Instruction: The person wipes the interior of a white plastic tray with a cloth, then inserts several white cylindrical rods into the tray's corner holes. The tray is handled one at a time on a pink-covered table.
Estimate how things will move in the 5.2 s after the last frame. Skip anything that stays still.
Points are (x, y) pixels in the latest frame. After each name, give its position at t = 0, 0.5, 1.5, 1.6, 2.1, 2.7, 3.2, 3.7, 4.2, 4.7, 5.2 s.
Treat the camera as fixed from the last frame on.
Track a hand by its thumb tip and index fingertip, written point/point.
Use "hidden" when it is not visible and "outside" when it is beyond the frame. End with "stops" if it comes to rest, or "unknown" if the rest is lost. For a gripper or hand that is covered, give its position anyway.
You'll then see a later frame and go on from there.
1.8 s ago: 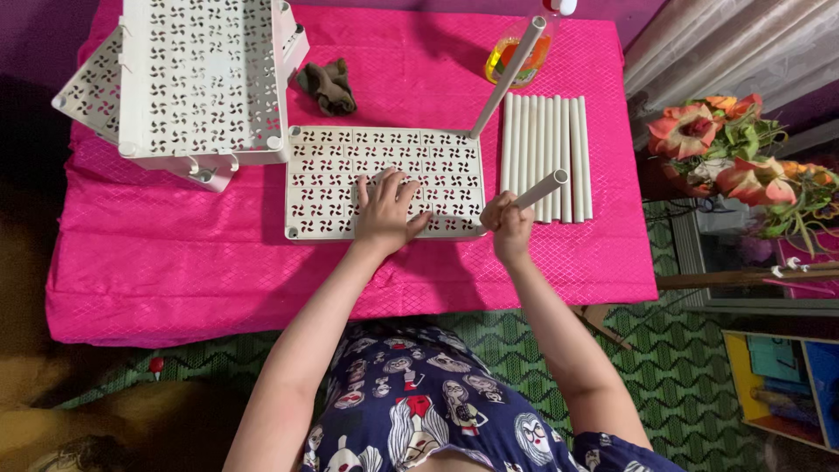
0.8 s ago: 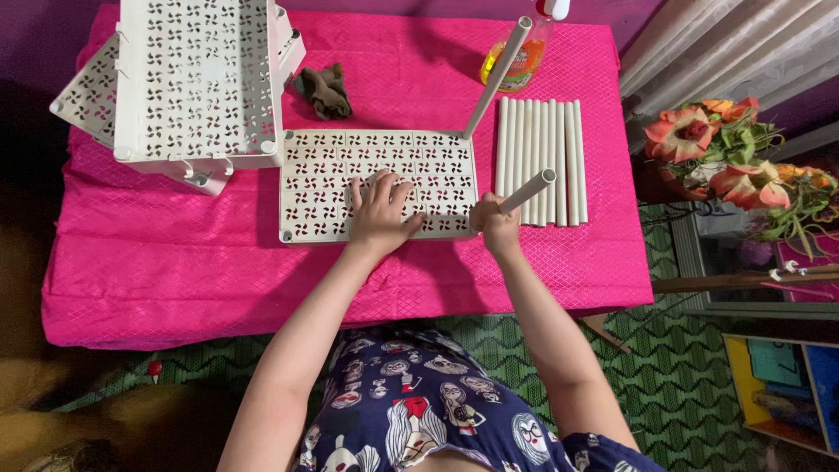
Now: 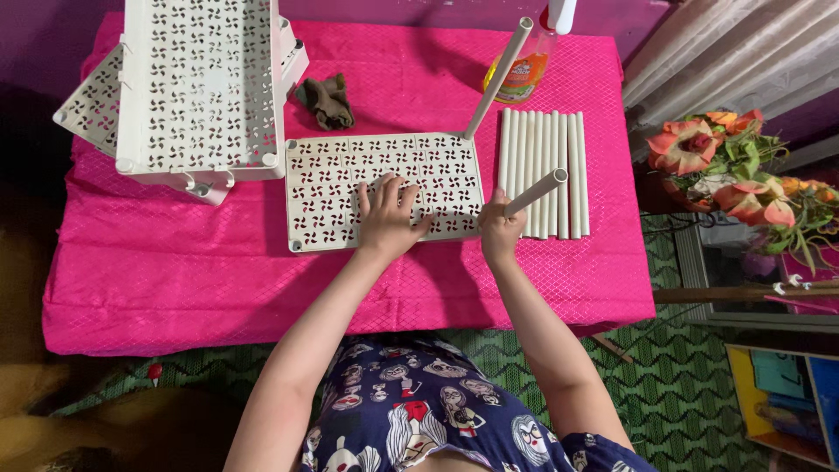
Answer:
white plastic rod: hidden hidden (539, 157) (565, 143) (618, 88) (454, 72) (396, 113) (383, 140) (402, 117) (334, 80) (315, 95)
left hand: (431, 219)/(412, 185) (432, 216)/(412, 186) (413, 210)/(410, 205) (409, 211)/(408, 206) (402, 209)/(402, 203) (331, 210)/(330, 200) (320, 217)/(309, 195) (329, 201)/(306, 171) (244, 177)/(268, 179) (293, 195)/(292, 193) (336, 190)/(311, 167)
right hand: (502, 191)/(490, 221) (516, 178)/(506, 179) (544, 172)/(540, 176) (566, 171)/(559, 174) (624, 107)/(605, 84) (459, 114)/(447, 91) (405, 153)/(396, 141) (408, 155)/(397, 127) (399, 116)/(386, 116) (324, 84)/(322, 82) (299, 108)/(304, 97)

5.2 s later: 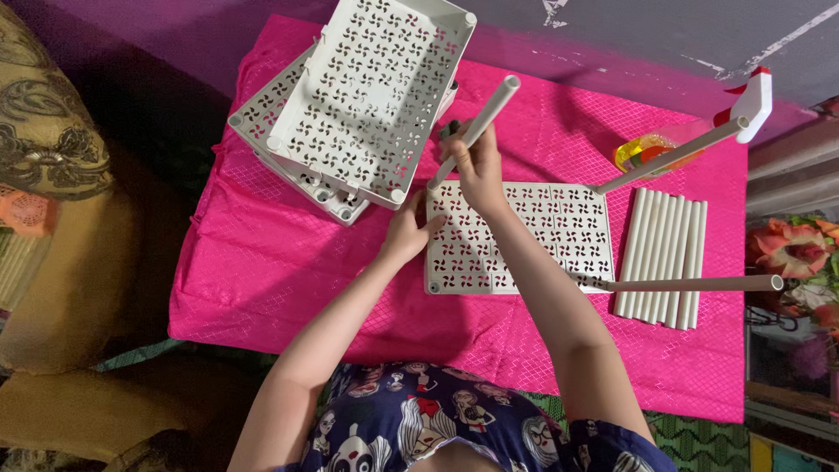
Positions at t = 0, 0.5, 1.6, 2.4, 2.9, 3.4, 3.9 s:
white plastic rod: (472, 134) (457, 140) (450, 133) (457, 137) (464, 148) (455, 142) (458, 136)
right hand: (454, 143)/(459, 132) (438, 152)/(446, 145) (440, 123)/(436, 151) (429, 142)/(430, 158) (445, 131)/(436, 160) (433, 133)/(435, 159) (431, 145)/(437, 167)

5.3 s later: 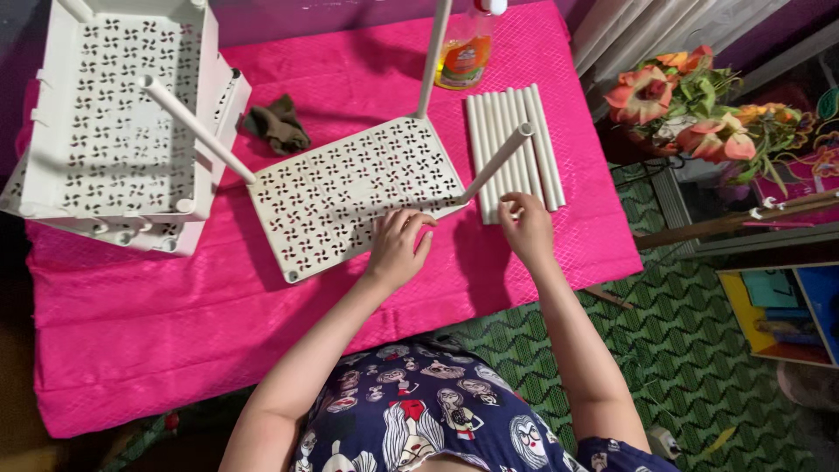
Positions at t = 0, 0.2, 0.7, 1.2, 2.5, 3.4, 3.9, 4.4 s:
white perforated base tray: (357, 195) (363, 205) (366, 195) (361, 194) (388, 186) (406, 185) (412, 182) (414, 179)
white plastic rod: (485, 156) (485, 156) (495, 166) (513, 144) (342, 144) (324, 203) (309, 209) (311, 221)
left hand: (430, 235)/(429, 226) (436, 240)/(437, 231) (429, 237)/(429, 227) (415, 214)/(416, 208) (346, 186)/(342, 171) (327, 210)/(318, 196) (331, 205)/(314, 179) (333, 202)/(315, 175)
right hand: (501, 205)/(505, 198) (483, 210)/(495, 216) (470, 206)/(490, 207) (546, 181)/(552, 178) (339, 170)/(338, 147) (335, 209)/(338, 216) (322, 222)/(326, 224) (320, 236)/(326, 238)

